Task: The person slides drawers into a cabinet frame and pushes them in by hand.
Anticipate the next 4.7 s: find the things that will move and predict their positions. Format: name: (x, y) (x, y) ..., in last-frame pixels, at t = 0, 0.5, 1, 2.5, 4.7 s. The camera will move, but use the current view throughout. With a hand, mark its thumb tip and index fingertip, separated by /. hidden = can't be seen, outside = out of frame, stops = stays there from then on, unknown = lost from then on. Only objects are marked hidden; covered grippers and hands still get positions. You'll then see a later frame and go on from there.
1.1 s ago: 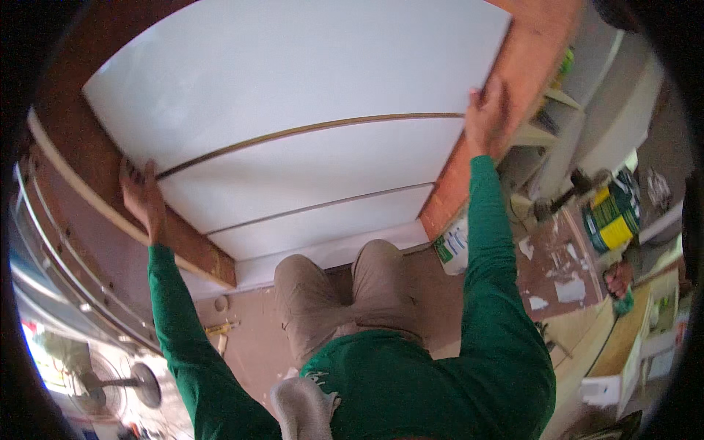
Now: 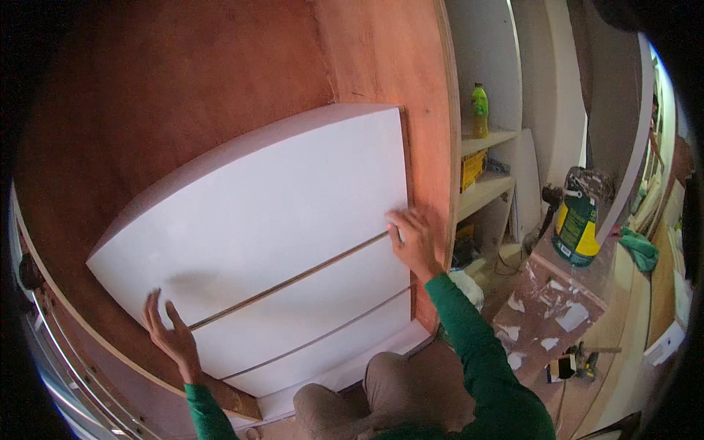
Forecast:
white drawer: (269, 203) (266, 211) (247, 228) (251, 244) (257, 244)
left hand: (165, 304)/(153, 290) (112, 243)/(110, 236) (111, 248)/(108, 239) (127, 239)/(126, 239) unknown
right hand: (390, 229)/(388, 213) (381, 140)/(380, 110) (384, 140)/(383, 111) (340, 121)/(340, 122) unknown

